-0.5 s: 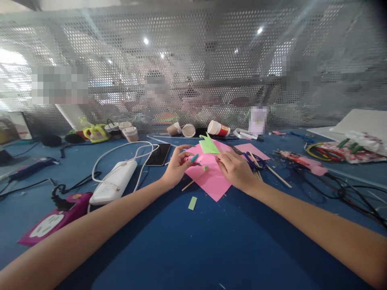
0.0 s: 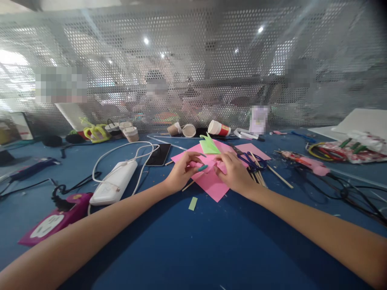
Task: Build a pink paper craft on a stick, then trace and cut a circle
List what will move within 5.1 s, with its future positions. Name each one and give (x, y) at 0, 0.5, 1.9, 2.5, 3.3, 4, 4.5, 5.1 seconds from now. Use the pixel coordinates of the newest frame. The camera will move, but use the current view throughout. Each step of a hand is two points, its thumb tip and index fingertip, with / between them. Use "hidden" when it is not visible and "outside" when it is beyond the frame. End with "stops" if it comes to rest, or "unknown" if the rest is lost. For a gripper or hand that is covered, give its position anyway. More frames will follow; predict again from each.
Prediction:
curled pink paper strip: (209, 163) (208, 161) (207, 163) (209, 162) (205, 165) (202, 165) (201, 162) (201, 159)
left hand: (201, 167)/(200, 156) (202, 171)/(200, 158) (198, 162)/(195, 151) (200, 166)/(200, 156) (202, 168)/(201, 162) (205, 175)/(203, 152) (202, 169)/(197, 149) (199, 166)/(200, 151)
right hand: (216, 165)/(213, 161) (217, 161)/(217, 161) (205, 172)/(210, 172) (215, 160)/(215, 164) (211, 162)/(208, 160) (210, 166)/(209, 157) (218, 155)/(211, 156) (214, 159)/(208, 156)

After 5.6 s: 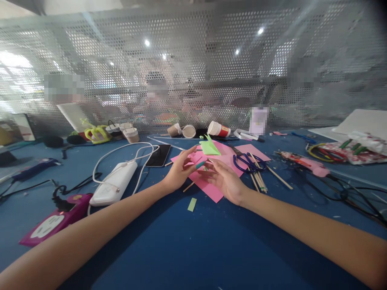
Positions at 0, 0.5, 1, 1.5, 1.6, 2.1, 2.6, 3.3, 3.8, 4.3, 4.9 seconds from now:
curled pink paper strip: (199, 160) (199, 159) (196, 158) (196, 159) (198, 162) (200, 171) (202, 172) (204, 169) (206, 165) (204, 168) (204, 172)
left hand: (198, 166)/(199, 148) (198, 166)/(199, 151) (197, 165)/(193, 149) (199, 167)/(196, 150) (200, 169)/(197, 149) (206, 180)/(206, 154) (209, 182)/(208, 159) (208, 177)/(209, 166) (207, 176)/(210, 164) (207, 175)/(209, 160) (210, 183)/(212, 167)
right hand: (213, 161)/(208, 160) (213, 162)/(207, 160) (211, 163)/(207, 162) (213, 162)/(213, 162) (213, 161)/(213, 160) (204, 169)/(206, 167) (206, 167)/(206, 170) (206, 161)/(208, 165) (209, 158)/(211, 160) (207, 162)/(208, 163) (206, 165)/(208, 167)

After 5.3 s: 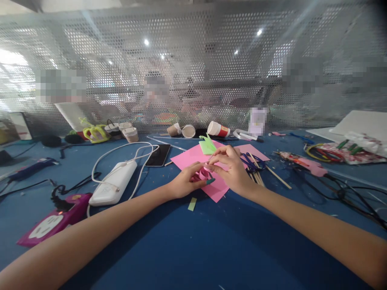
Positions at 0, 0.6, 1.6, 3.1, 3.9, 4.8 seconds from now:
left hand: (209, 182)/(212, 173) (209, 182)/(211, 176) (210, 184)/(212, 163) (209, 183)/(211, 171) (208, 183)/(212, 162) (202, 166)/(201, 153)
right hand: (207, 163)/(208, 166) (207, 164)/(208, 167) (209, 166)/(208, 167) (210, 162)/(211, 163) (206, 168)/(208, 169) (200, 179)/(206, 173)

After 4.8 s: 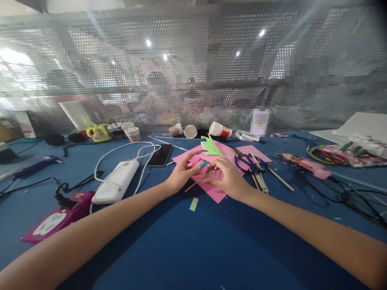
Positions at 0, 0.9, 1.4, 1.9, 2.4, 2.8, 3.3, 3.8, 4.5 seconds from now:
curled pink paper strip: (203, 166) (207, 167) (206, 170) (203, 176) (205, 168) (203, 165) stops
left hand: (204, 167)/(203, 153) (205, 166)/(206, 161) (204, 164)/(202, 163) (204, 169)/(201, 168) (203, 163)/(202, 164) (201, 162)/(201, 158) (201, 161)/(202, 160) (203, 164)/(206, 161) (202, 166)/(201, 155)
right hand: (202, 179)/(208, 173) (214, 159)/(215, 160) (207, 165)/(212, 169) (203, 172)/(209, 176) (210, 161)/(214, 166) (205, 171)/(210, 169) (209, 169)/(210, 168) (212, 164)/(213, 163) (217, 159)/(211, 157)

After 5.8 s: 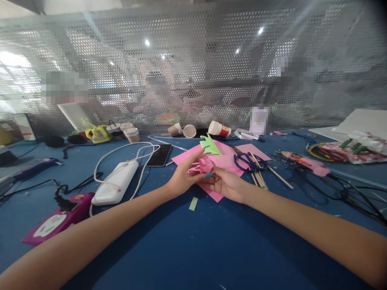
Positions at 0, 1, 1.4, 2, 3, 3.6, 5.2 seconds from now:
curled pink paper strip: (201, 167) (199, 162) (207, 160) (209, 160) (210, 162) (211, 163) (194, 163)
wooden stick with green paper star: (195, 182) (195, 182) (195, 182) (195, 182) (195, 182) (195, 182) (201, 173)
left hand: (207, 176)/(204, 150) (204, 169)/(198, 150) (203, 165)/(198, 151) (203, 163)/(200, 150) (206, 169)/(206, 154) (206, 171)/(208, 157) (203, 180)/(195, 172)
right hand: (209, 163)/(205, 167) (212, 161)/(207, 167) (221, 159)/(222, 165) (220, 161)/(221, 166) stops

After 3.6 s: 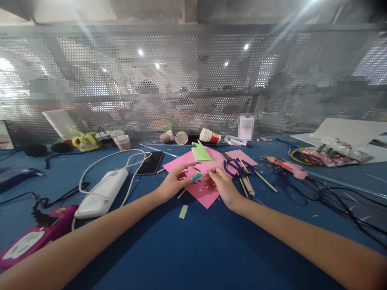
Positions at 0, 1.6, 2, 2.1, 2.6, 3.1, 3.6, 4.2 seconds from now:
curled pink paper strip: (201, 170) (185, 170) (184, 172) (181, 171) (181, 168) (182, 169) (188, 175) (188, 175)
wooden stick with green paper star: (184, 190) (191, 180) (189, 181) (190, 180) (202, 199) stops
pink hot glue gun: (290, 168) hidden hidden hidden (258, 142) (234, 154) (220, 166) (223, 165)
left hand: (196, 178)/(198, 164) (194, 187)/(186, 180) (186, 187)/(183, 179) (185, 188)/(184, 184) (187, 170)/(174, 155) (187, 173)/(190, 163) (192, 180)/(196, 170) (191, 177)/(193, 165)

